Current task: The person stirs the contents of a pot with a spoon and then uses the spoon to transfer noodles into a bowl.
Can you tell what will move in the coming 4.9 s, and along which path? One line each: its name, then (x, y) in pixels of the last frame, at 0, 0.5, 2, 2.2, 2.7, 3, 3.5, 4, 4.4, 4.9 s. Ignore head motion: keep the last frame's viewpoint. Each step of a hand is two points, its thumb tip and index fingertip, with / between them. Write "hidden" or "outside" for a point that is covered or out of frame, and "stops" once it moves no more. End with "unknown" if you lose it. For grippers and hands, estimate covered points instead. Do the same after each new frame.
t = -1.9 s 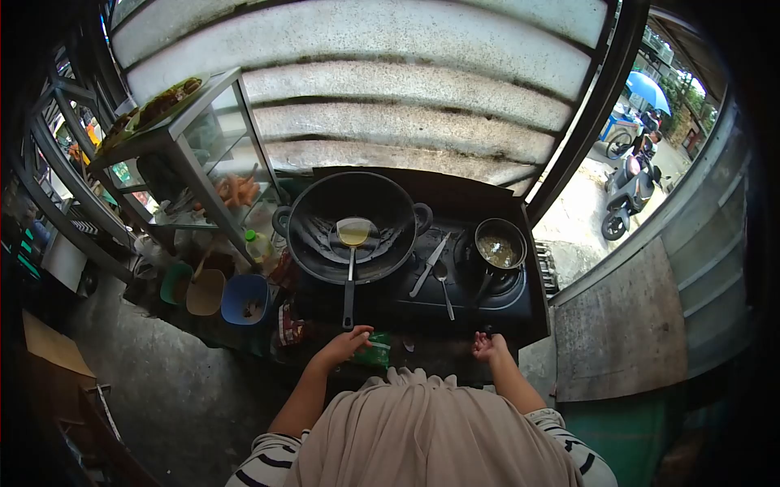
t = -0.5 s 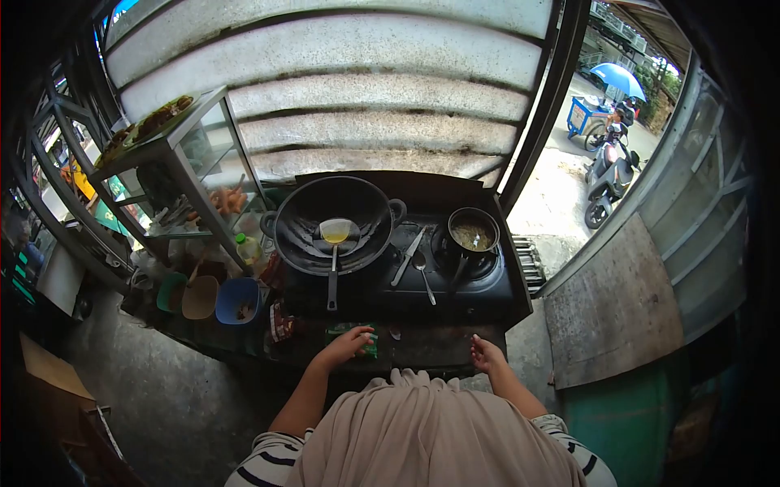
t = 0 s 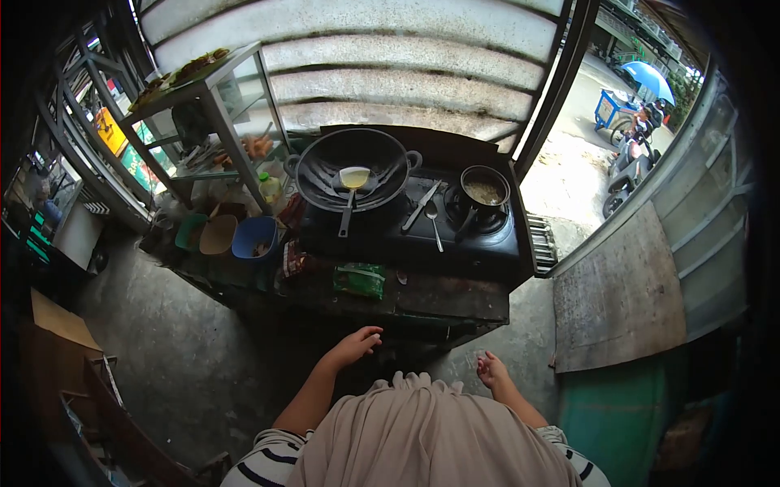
left hand: (378, 336)/(381, 330) (301, 364)/(304, 357) (180, 266)/(186, 265) (183, 263)/(190, 263) (178, 234)/(185, 233) (177, 237)/(184, 236) (170, 232)/(177, 231) (175, 236)/(182, 236) (176, 237)/(183, 237) (168, 233)/(176, 232)
right hand: (485, 356)/(485, 353) (429, 338)/(430, 339) (258, 228)/(259, 227) (255, 226)/(255, 225) (255, 238)/(255, 235) (251, 234)/(251, 228) (254, 238)/(255, 233) (258, 240)/(261, 236) (254, 236)/(257, 233) (256, 244)/(260, 237)

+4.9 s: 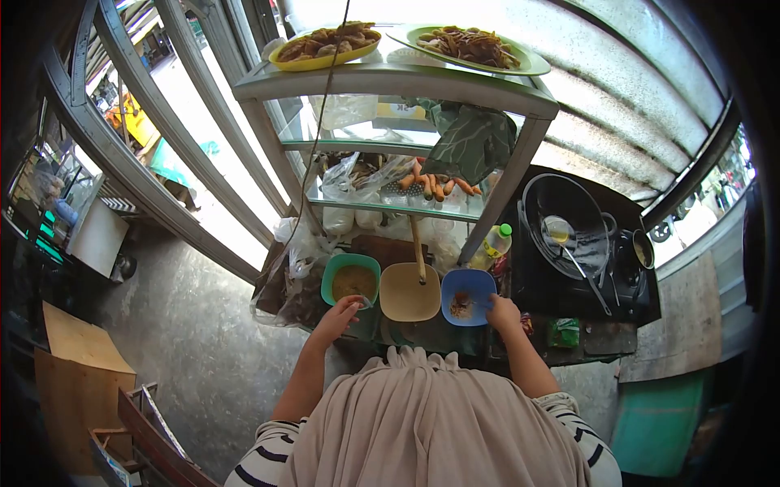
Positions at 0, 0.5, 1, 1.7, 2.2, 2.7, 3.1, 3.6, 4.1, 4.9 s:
metal spoon: (613, 284) (613, 284) (613, 284) (613, 284) (613, 284) (613, 284) (613, 284) (615, 283) (645, 277) (649, 245)
left hand: (356, 305)/(360, 299) (351, 304)/(354, 292) (376, 293)/(384, 296) (529, 389)/(537, 373) (582, 392)/(585, 375) (608, 338)/(602, 332) (588, 332)/(581, 329) (605, 328)/(597, 325) (619, 322)/(611, 317) (615, 330)/(606, 326)
right hand: (492, 312)/(493, 302) (498, 335)/(497, 341) (487, 370)/(492, 365) (538, 444)/(544, 438) (560, 450)/(564, 445) (600, 391)/(599, 387) (619, 319)/(612, 321) (622, 305)/(620, 307) (662, 287)/(660, 291) (661, 244)/(657, 244)

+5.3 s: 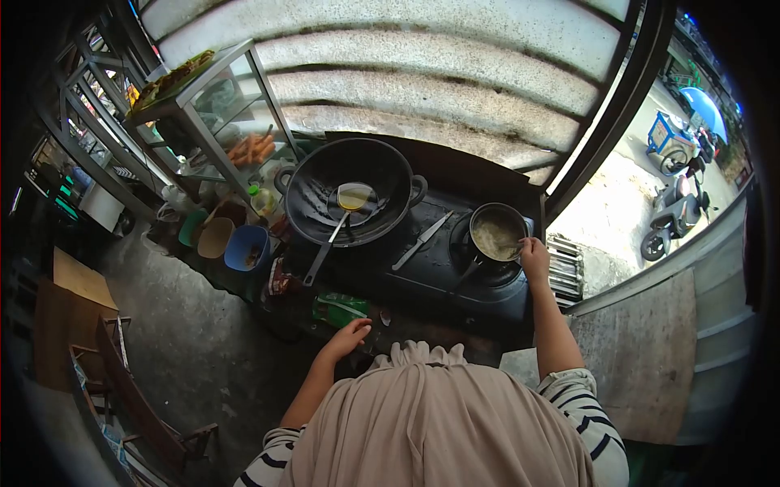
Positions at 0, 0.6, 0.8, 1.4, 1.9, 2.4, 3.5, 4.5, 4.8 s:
metal spoon: (514, 250) (522, 235) (519, 237) (520, 235) (511, 248) (513, 240) (503, 250) (518, 240) (519, 238)
left hand: (370, 329)/(370, 324) (369, 327)/(370, 322) (369, 325)/(370, 320) (369, 325)/(370, 320) (368, 318)/(369, 312) (344, 297)/(347, 291) (338, 299)/(342, 294) (334, 304)/(337, 298) (333, 304)/(336, 298)
right hand: (527, 240)/(524, 243) (548, 236)/(541, 236) (538, 236)/(536, 234) (548, 237)/(540, 238) (525, 239)/(522, 240) (541, 242)/(534, 240) (522, 244)/(519, 247) (546, 231)/(540, 235) (536, 232)/(534, 232)

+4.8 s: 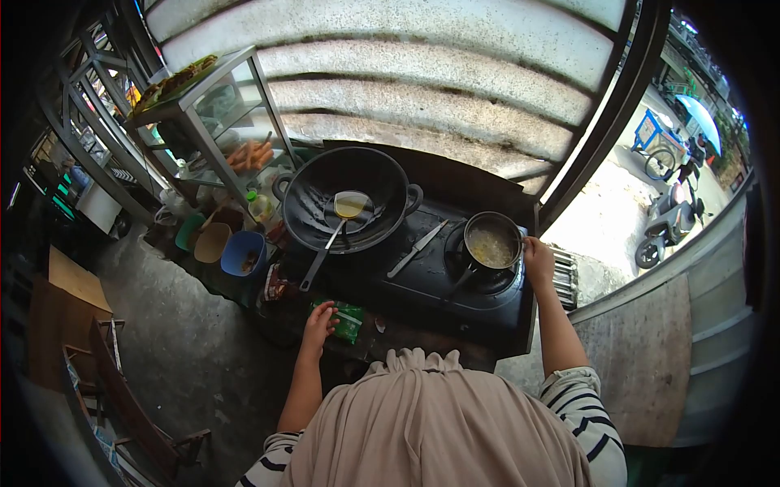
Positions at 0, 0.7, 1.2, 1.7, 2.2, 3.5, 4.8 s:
right hand: (529, 240)/(527, 239) (531, 247)/(524, 246) (545, 239)/(538, 237) (520, 242)/(518, 241) (523, 249)/(516, 251) (519, 244)/(519, 244) (540, 241)/(536, 243)

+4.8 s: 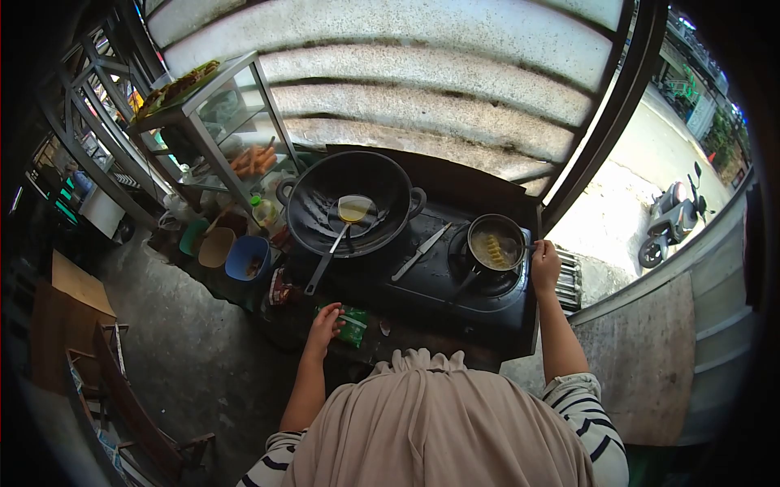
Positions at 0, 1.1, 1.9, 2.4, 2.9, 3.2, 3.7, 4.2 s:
metal spoon: (519, 250) (510, 238) (506, 242) (504, 251) (510, 254) (504, 248) (517, 236) (504, 255)
right hand: (543, 243)/(539, 245) (538, 228)/(534, 234) (522, 232)/(525, 236) (513, 241)/(516, 242) (524, 242)/(523, 246) (525, 241)/(518, 245) (534, 234)/(532, 233) (521, 248)/(522, 250)

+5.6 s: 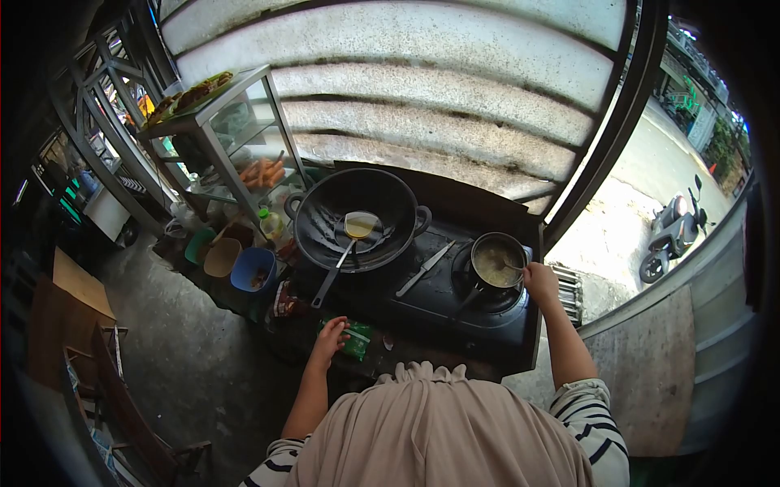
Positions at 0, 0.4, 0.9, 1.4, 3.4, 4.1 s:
metal spoon: (511, 267) (513, 264) (502, 273) (510, 266) (512, 261) (524, 253)
right hand: (526, 269)/(529, 273) (525, 268)/(527, 271) (514, 272)/(514, 273) (529, 268)/(526, 275) (534, 268)/(530, 276) (545, 264)/(546, 267)

